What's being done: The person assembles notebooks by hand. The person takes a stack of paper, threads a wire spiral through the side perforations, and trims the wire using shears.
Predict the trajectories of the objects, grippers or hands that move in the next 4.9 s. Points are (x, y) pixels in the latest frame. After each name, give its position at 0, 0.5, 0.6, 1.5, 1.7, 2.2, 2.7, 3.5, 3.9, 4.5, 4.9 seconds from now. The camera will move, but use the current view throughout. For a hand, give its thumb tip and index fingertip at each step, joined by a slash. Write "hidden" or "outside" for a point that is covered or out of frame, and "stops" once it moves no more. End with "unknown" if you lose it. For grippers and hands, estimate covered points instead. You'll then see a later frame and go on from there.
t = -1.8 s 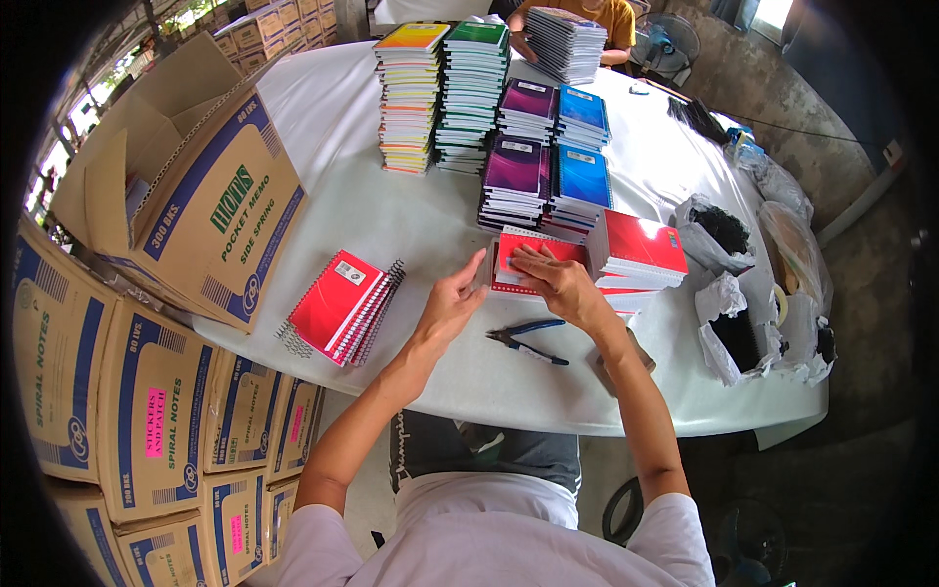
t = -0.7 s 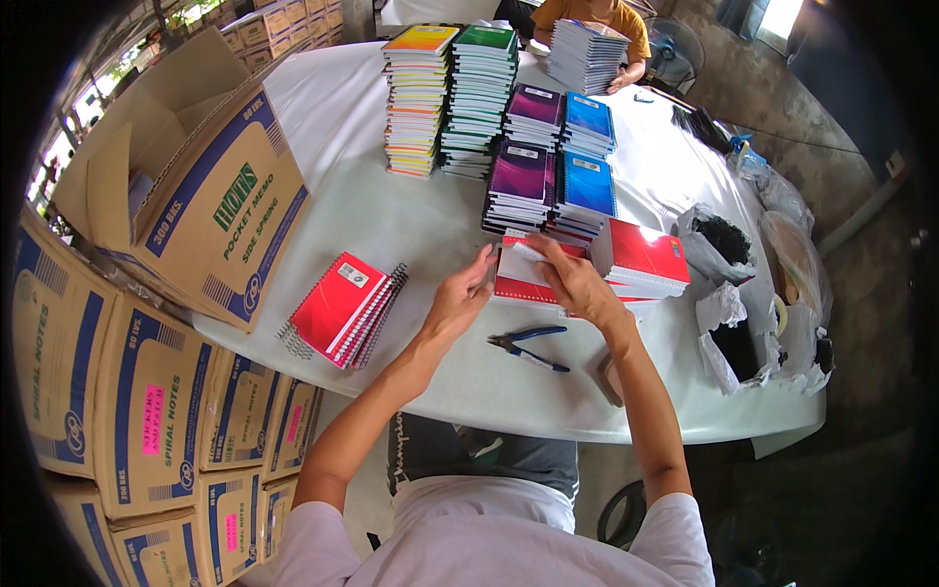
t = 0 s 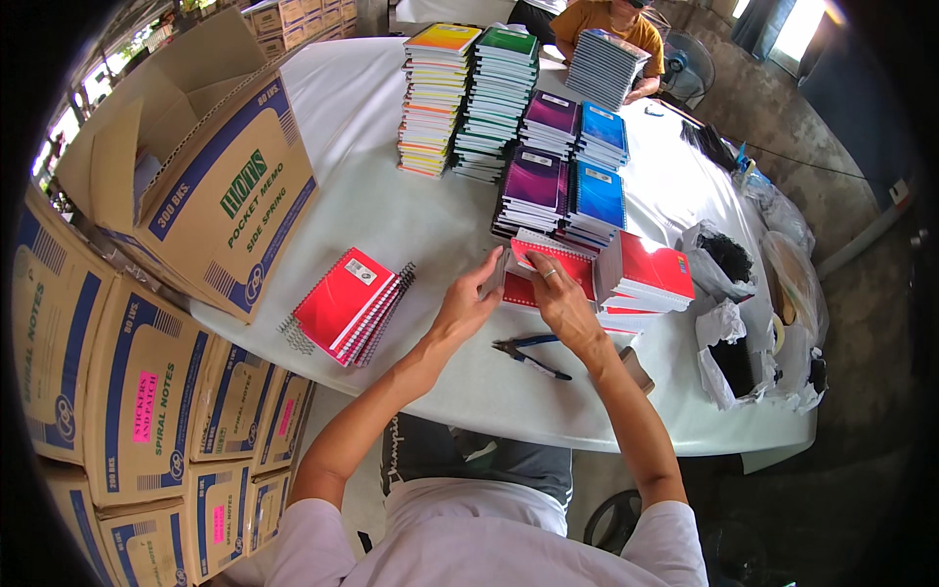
red pocket notebook: (549, 264) (537, 260) (535, 258) (500, 300) (504, 346) (492, 400) (517, 402) (512, 396) (512, 392) stops
left hand: (500, 291)/(496, 246) (503, 286)/(499, 246) (502, 285)/(497, 244) (482, 299)/(488, 274) (469, 346)/(483, 317) (473, 399)/(442, 323) (523, 416)/(540, 357) (515, 405)/(535, 363) (520, 404)/(533, 359) stops
right hand: (538, 290)/(533, 272) (543, 276)/(538, 269) (542, 274)/(538, 269) (503, 351)/(497, 321) (525, 346)/(554, 312) (506, 412)/(521, 395) (513, 414)/(522, 394) (733, 338)/(734, 330) (704, 340)/(707, 317) (554, 406)/(548, 393) (550, 405)/(550, 382)

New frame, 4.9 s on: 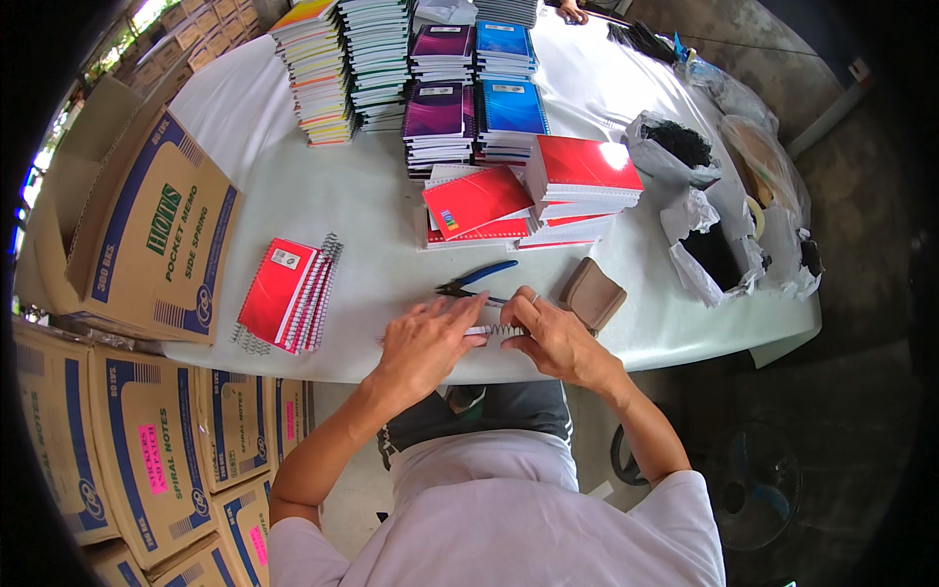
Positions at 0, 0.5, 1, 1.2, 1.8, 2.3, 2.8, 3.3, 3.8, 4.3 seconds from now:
red pocket notebook: (471, 332) (463, 338) (454, 344) (451, 339) (451, 331) (447, 327) (451, 323) stops
brown folded pad: (591, 295) (591, 295) (550, 313) (505, 325) (483, 308) (462, 305) (436, 299) (414, 296) (426, 306) (524, 279)
black wire spiral: (514, 332) (540, 347) (527, 348) (529, 350) (511, 328) (500, 323) (491, 323) (477, 320) (477, 322) (465, 307)
left hand: (484, 342)/(486, 294) (476, 355)/(491, 319) (461, 360)/(470, 290) (462, 357)/(461, 277) (464, 340)/(451, 250) (450, 339)/(432, 239) (450, 326)/(395, 236) (440, 318)/(371, 242) (440, 326)/(416, 256) (424, 319)/(422, 273)
right hand: (511, 340)/(503, 316) (497, 358)/(497, 330) (564, 335)/(538, 305) (527, 343)/(494, 322) (509, 329)/(481, 310) (498, 326)/(469, 308) (482, 318)/(455, 299) (460, 314)/(441, 295) (474, 328)/(455, 303) (556, 319)/(549, 278)

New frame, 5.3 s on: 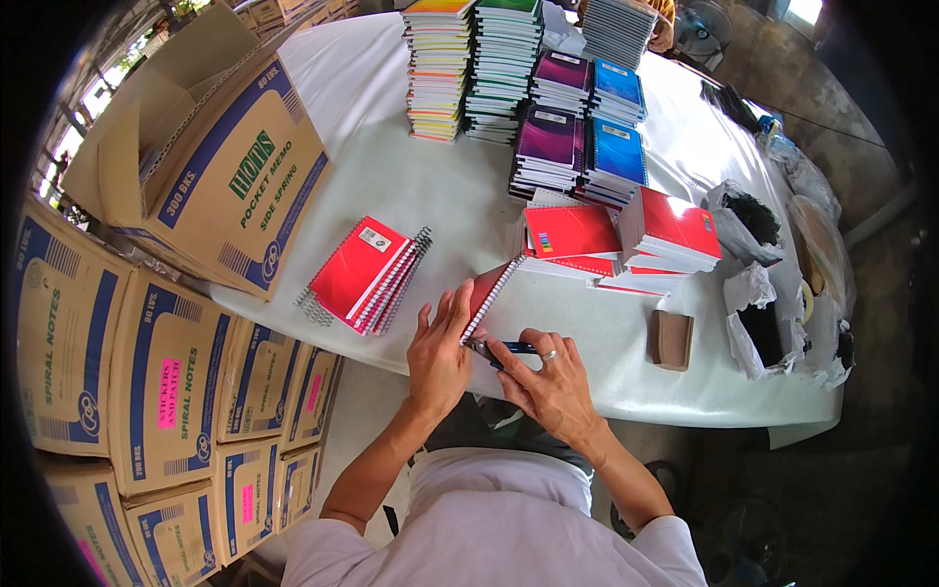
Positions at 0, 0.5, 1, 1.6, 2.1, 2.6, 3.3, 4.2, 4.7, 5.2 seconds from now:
red pocket notebook: (486, 293) (414, 279) (358, 258) (357, 268) stops
red pocket notebook: (572, 230) (572, 230) (572, 229) (573, 216) (570, 211) (574, 227) (570, 226) (569, 229) (570, 219) (538, 287)
blue-handled wire shears: (506, 349) (558, 322) (568, 327) stops
black wire spiral: (493, 296) (426, 284) (395, 274) (386, 278) stops
left hand: (452, 338)/(468, 282) (409, 325)/(407, 265) (416, 320)/(421, 255) (474, 321)/(494, 282) (480, 318)/(497, 279) (501, 292)/(510, 245) (521, 235)/(518, 214) (523, 241)/(521, 216) (521, 216)/(493, 191) (498, 283)/(493, 215)
right hand: (503, 377)/(492, 343) (559, 337)/(553, 318) (541, 258)/(521, 236) (554, 235)/(532, 212) (555, 233)/(531, 207) (563, 255)/(551, 230) (557, 249)/(552, 233) (555, 254)/(548, 231) (566, 243)/(558, 212) (577, 305)/(606, 265)

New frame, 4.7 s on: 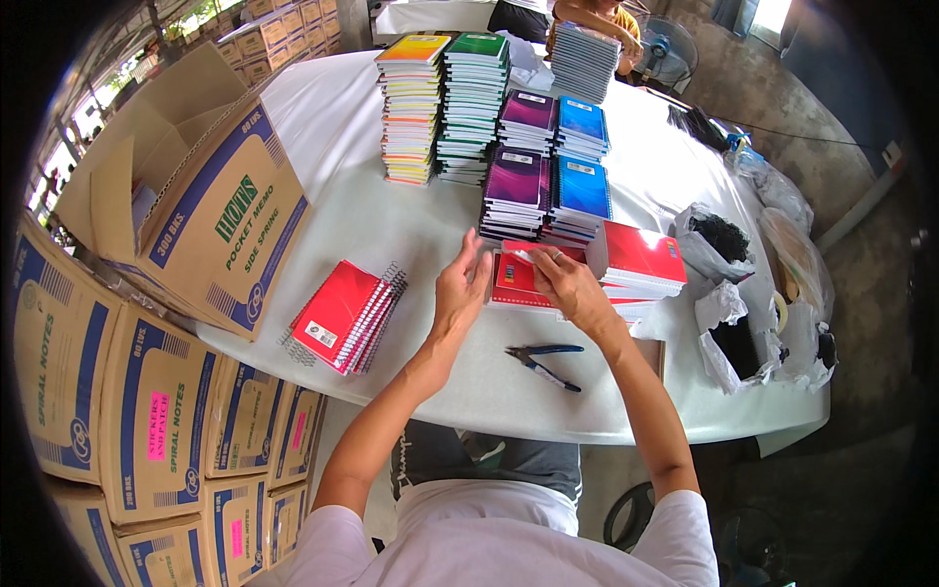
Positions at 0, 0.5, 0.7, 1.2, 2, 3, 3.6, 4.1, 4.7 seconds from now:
red pocket notebook: (540, 257) (508, 324) (497, 383) (518, 399) stops
black wire spiral: hidden hidden hidden hidden hidden (559, 388) (573, 388) (566, 386) (580, 405)
left hand: (493, 256)/(467, 232) (472, 321)/(465, 257) (475, 384)/(462, 321) (510, 396)/(539, 362) (518, 405)/(534, 358) (523, 400)/(535, 357) stops
right hand: (537, 279)/(528, 250) (548, 339)/(575, 299) (516, 397)/(525, 382) (649, 354)/(655, 339) (732, 326)/(733, 313) (555, 398)/(556, 384) (569, 404)/(558, 393) (563, 395)/(561, 384) (559, 408)/(553, 386)

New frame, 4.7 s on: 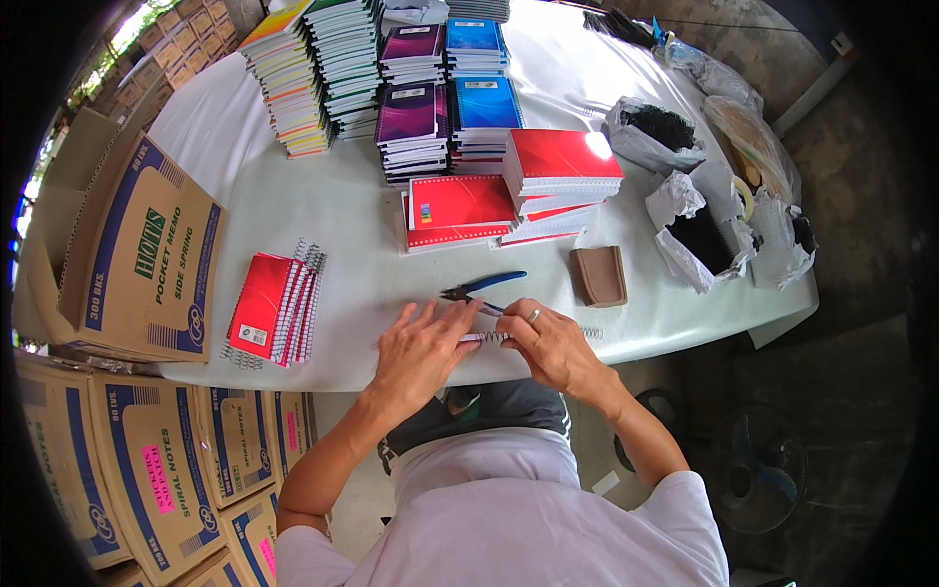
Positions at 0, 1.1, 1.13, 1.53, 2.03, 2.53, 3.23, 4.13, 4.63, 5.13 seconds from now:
red pocket notebook: (467, 339) (436, 347) (437, 346) (427, 326) (439, 316) (444, 320) (433, 314) (377, 287) (325, 283) (250, 302)
blue-handled wire shears: (480, 292) (480, 292) (480, 292) (480, 292) (480, 292) (480, 292) (480, 292) (420, 338) (474, 287) (485, 282)
brown folded pad: (599, 276) (475, 324) (473, 324) (454, 298) (452, 288) (425, 298) (539, 264) (601, 274) stops
black wire spiral: (534, 336) (517, 363) (503, 361) (501, 327) (472, 308) (461, 316) (434, 290) (390, 288) (334, 286) (286, 303)
left hand: (474, 347)/(477, 300) (451, 364)/(453, 285) (451, 365)/(452, 285) (450, 338)/(441, 250) (435, 322)/(398, 231) (437, 320)/(381, 241) (414, 309)/(414, 275) (382, 336)/(368, 283) (325, 330)/(313, 274) (228, 283)/(237, 257)
right hand: (512, 344)/(497, 323) (508, 351)/(476, 327) (501, 347)/(470, 326) (488, 321)/(460, 304) (467, 295)/(447, 284) (456, 297)/(435, 288) (546, 286)/(546, 254) (431, 359)/(409, 330) (471, 300)/(463, 272) (289, 348)/(259, 336)

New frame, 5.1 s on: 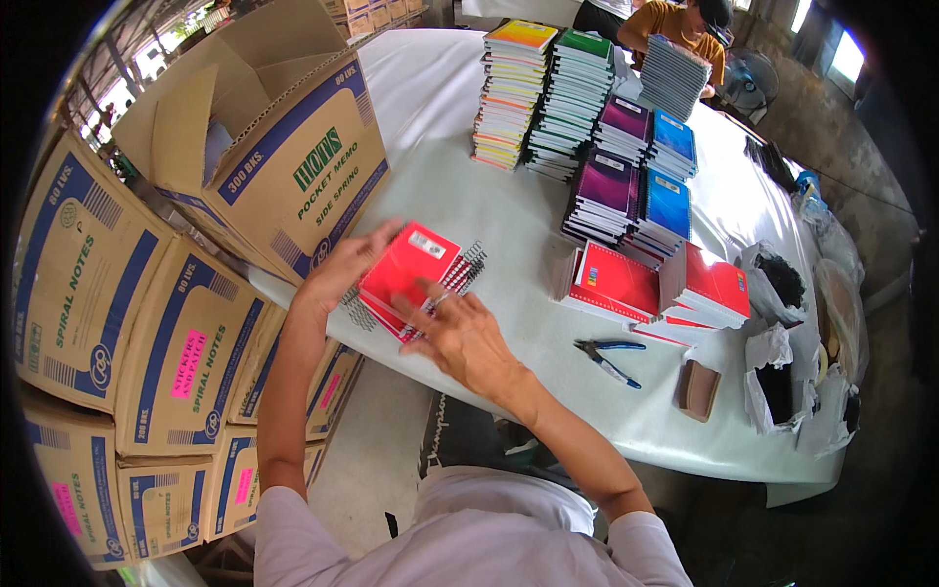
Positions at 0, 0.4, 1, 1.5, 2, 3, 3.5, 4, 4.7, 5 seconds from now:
red pocket notebook: (619, 279) (611, 281) (617, 278) (587, 321) (572, 374) (555, 372) (546, 369) stops
black wire spiral: hidden hidden hidden hidden hidden hidden (607, 372) (629, 386) (622, 384) (614, 385)
left hand: (390, 240)/(401, 221) (406, 257)/(402, 213) (524, 326)/(544, 286) (575, 318)/(583, 285) (574, 393)/(585, 314) (588, 390)/(590, 362) (584, 395)/(587, 365) (587, 393)/(586, 367) (586, 393)/(584, 370) (583, 391)/(585, 358)
right hand: (422, 330)/(402, 305) (595, 292)/(575, 264) (605, 276)/(609, 247) (592, 323)/(594, 303) (563, 384)/(574, 371) (802, 379)/(805, 365) (624, 392)/(625, 372) (613, 390)/(615, 374) (600, 394)/(607, 381) (595, 393)/(604, 379)

